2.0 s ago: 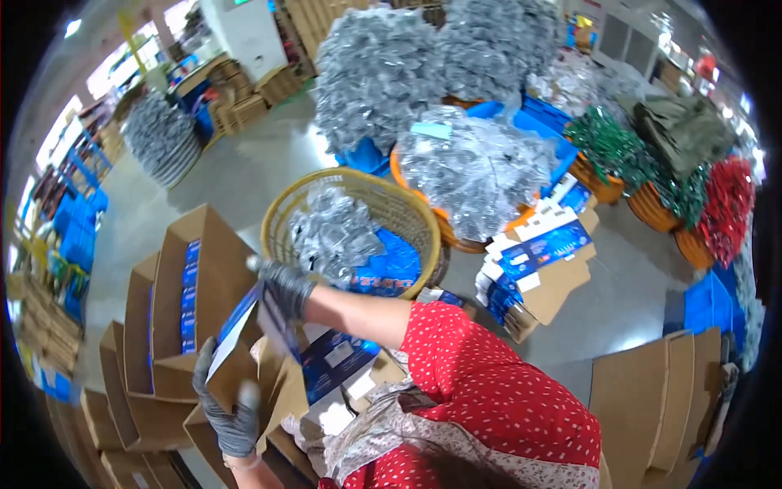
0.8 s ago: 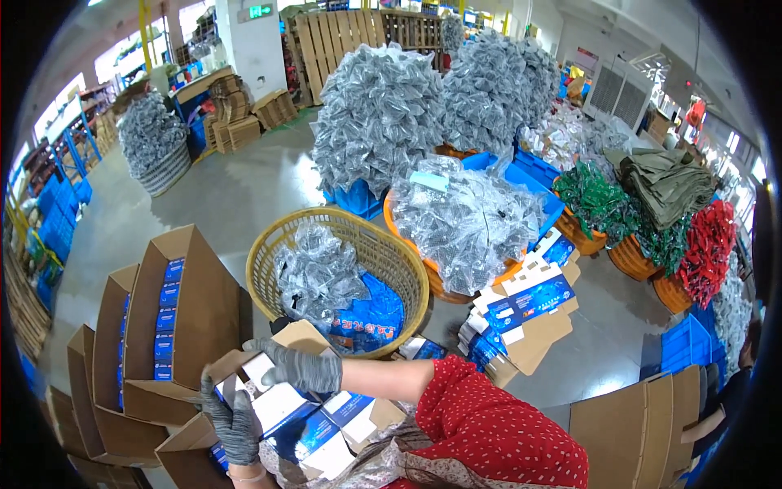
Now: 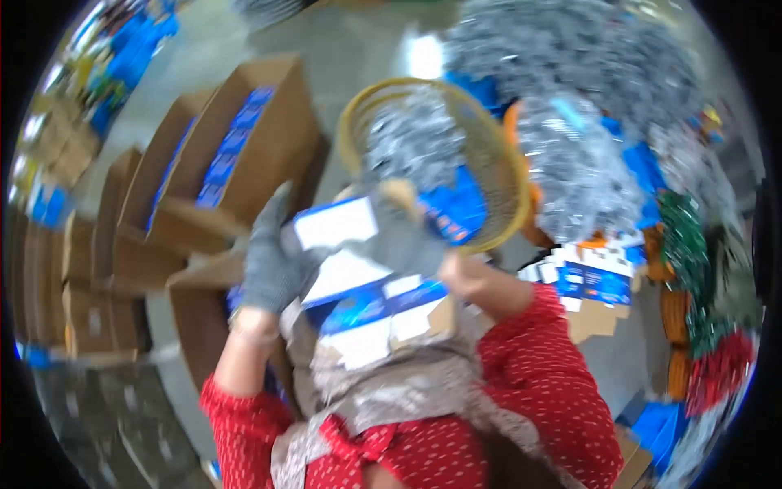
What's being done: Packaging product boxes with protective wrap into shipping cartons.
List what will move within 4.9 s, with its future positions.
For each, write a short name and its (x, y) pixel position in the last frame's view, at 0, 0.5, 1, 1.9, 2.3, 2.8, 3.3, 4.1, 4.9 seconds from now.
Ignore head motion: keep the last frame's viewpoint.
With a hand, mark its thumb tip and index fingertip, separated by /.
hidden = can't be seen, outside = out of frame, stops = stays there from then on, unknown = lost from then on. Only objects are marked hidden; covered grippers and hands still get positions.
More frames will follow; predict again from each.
blue product box: (340, 251) (313, 264) (316, 296) (306, 371) (309, 348) (308, 272) (301, 285) (314, 267) (322, 258)
bubble-wrapped product: hidden hidden hidden hidden (458, 139) (426, 137) (282, 259) (306, 274) (326, 265)
left hand: (322, 242)/(290, 194) (276, 313)/(235, 233) (299, 305)/(278, 264) (256, 336)/(250, 339) (266, 304)/(254, 300) (296, 311)/(262, 267) (306, 284)/(274, 241) (311, 291)/(272, 244) (296, 265)/(283, 242)
right hand: (353, 246)/(339, 208) (362, 299)/(348, 212) (405, 225)/(405, 212) (381, 154)/(398, 135) (420, 145)/(423, 131) (458, 130)/(426, 110) (312, 274)/(279, 257) (315, 291)/(317, 271) (310, 225)/(315, 181)

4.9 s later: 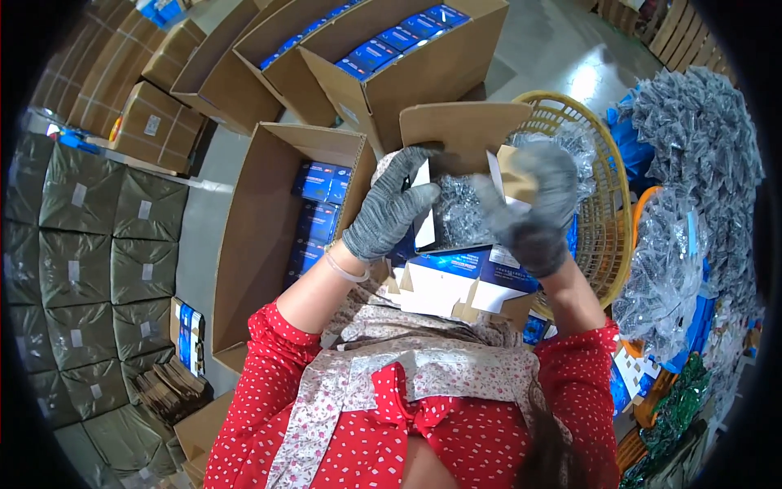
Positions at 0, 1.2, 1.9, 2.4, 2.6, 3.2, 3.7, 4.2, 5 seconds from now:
blue product box: (462, 202) (457, 214) (466, 221) (458, 227) (455, 228) (467, 223) (468, 215) (465, 218) (470, 225)
bubble-wrapped product: (462, 210) (450, 220) (458, 230) (450, 235) (448, 232) (452, 242) (467, 224) (459, 224) hidden
left hand: (433, 190)/(432, 159) (425, 193)/(427, 166) (435, 210)/(433, 173) (424, 215)/(423, 185) (424, 204)/(419, 180) (434, 179)/(430, 173) (420, 175)/(419, 172) (421, 192)/(415, 171) (434, 265)/(470, 174)
right hand: (490, 168)/(522, 132) (463, 237)/(456, 178) (464, 242)/(460, 210) (483, 223)/(472, 208) (486, 212)/(475, 194) (448, 219)/(454, 208) (517, 209)/(521, 186) (506, 256)/(495, 222) (497, 262)/(493, 191)

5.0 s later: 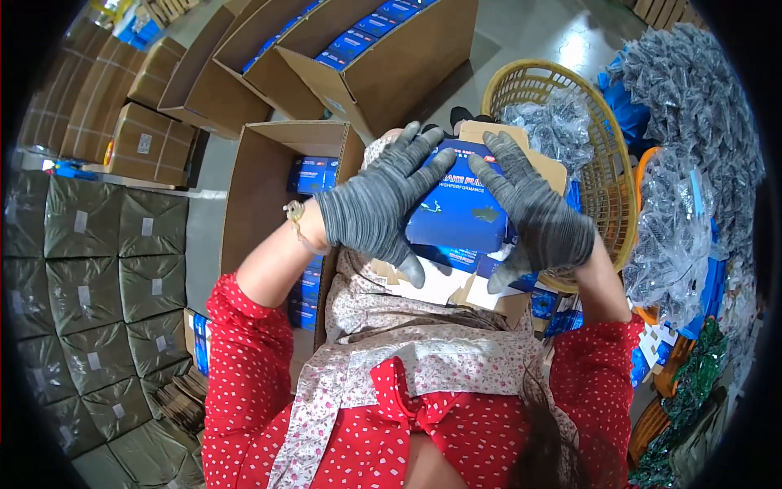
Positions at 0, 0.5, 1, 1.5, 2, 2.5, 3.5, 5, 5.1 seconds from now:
blue product box: (459, 198) (467, 196) (468, 205) (450, 188) (269, 253) (317, 225) (303, 219) hidden hidden
blue product box: (470, 263) (470, 263) (470, 263) (470, 263) (470, 263) (470, 263) (442, 230) (451, 226) (472, 230)
left hand: (427, 243)/(452, 146) (453, 245)/(454, 146) (455, 236)/(460, 161) (462, 232)/(453, 131) (278, 263)/(272, 222) (321, 242)/(331, 224) (305, 225)/(304, 212) (432, 101)/(435, 115) (463, 139)/(460, 141)
right hand: (493, 235)/(479, 161) (486, 226)/(470, 158) (474, 237)/(476, 160) (578, 186)/(584, 156) (578, 195)/(560, 190) (586, 212)/(568, 206) (522, 196)/(526, 181) (488, 202)/(527, 126) (490, 224)/(552, 142)

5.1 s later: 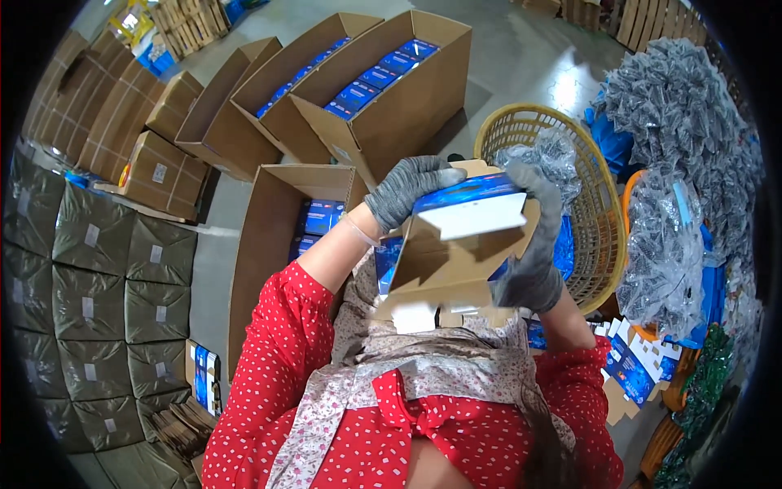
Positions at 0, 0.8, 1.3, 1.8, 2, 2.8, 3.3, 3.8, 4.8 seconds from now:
blue product box: (462, 242) (434, 199) (434, 203) (435, 222) (427, 213) (347, 303) (395, 241) (438, 231) (438, 231)
bubble-wrapped product: hidden hidden hidden hidden hidden (549, 184) (556, 217) (540, 174) (466, 181)
left hand: (456, 177)/(454, 180) (419, 172)/(412, 126) (417, 203)/(431, 153) (397, 171)/(404, 159) (403, 201)/(400, 147) (326, 224)/(332, 235) (361, 227)/(352, 184) (458, 241)/(436, 181) (467, 215)/(472, 178)
right hand: (477, 239)/(520, 168) (461, 198)/(474, 140) (454, 202)/(457, 148) (462, 215)/(482, 176) (445, 218)/(464, 171) (524, 186)/(538, 190) (567, 218)/(558, 209) (546, 193)/(541, 158) (443, 232)/(491, 144)

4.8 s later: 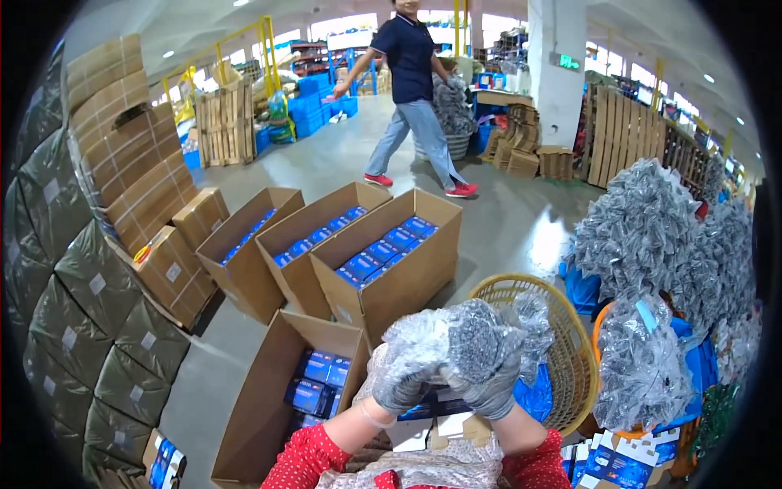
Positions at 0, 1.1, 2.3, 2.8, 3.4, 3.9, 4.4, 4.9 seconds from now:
blue product box: (434, 397) (434, 397) (404, 384) (412, 365) (412, 368) (414, 368) (416, 364) (422, 379)
bubble-wrapped product: (450, 342) (450, 319) (431, 345) (398, 367) (400, 368) (403, 364) (417, 351) (415, 374)
left hand: (450, 366)/(453, 341) (433, 358)/(449, 344) (398, 385)/(383, 352) (399, 386)/(391, 339) (405, 394)/(393, 340) (423, 405)/(410, 349) (424, 399)/(398, 331) (425, 409)/(397, 341)
right hand: (434, 375)/(467, 318) (505, 309)/(480, 289) (445, 367)/(444, 318) (406, 395)/(404, 359) (404, 389)/(406, 362) (403, 382)/(406, 347) (420, 357)/(425, 331) (417, 395)/(422, 365)

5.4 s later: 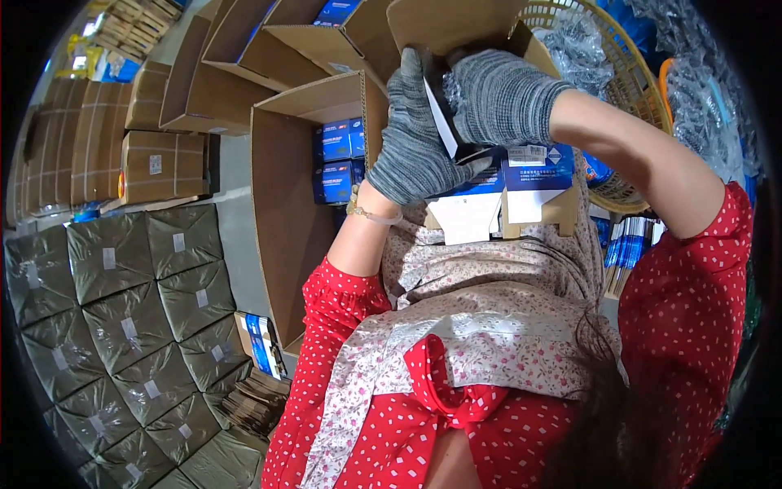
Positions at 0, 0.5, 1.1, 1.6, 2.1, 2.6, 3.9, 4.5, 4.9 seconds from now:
blue product box: (470, 104) (452, 105) (453, 78) (459, 65) (459, 74) (473, 84) (376, 196) (357, 183) (355, 172)
bubble-wrapped product: (457, 92) (436, 58) (456, 82) (476, 77) (467, 89) hidden hidden hidden hidden
flat blue box blank: (503, 181) (503, 181) (503, 181) (503, 181) (503, 181) (503, 181) (503, 181) (494, 143) (504, 150)
left hand: (489, 163)/(434, 57) (474, 149)/(420, 51) (461, 132)/(402, 47) (461, 76)/(428, 41) (451, 73)/(411, 42) (480, 134)/(439, 44) (370, 225)/(378, 168) (349, 170)/(340, 158) (489, 206)/(458, 122)
right hand: (453, 122)/(458, 90) (461, 96)/(452, 52) (497, 102)/(498, 99) (491, 40)/(465, 26) (469, 83)/(474, 33) (495, 128)/(457, 45) (623, 93)/(620, 83) (550, 135)/(543, 88) (521, 121)/(533, 85)

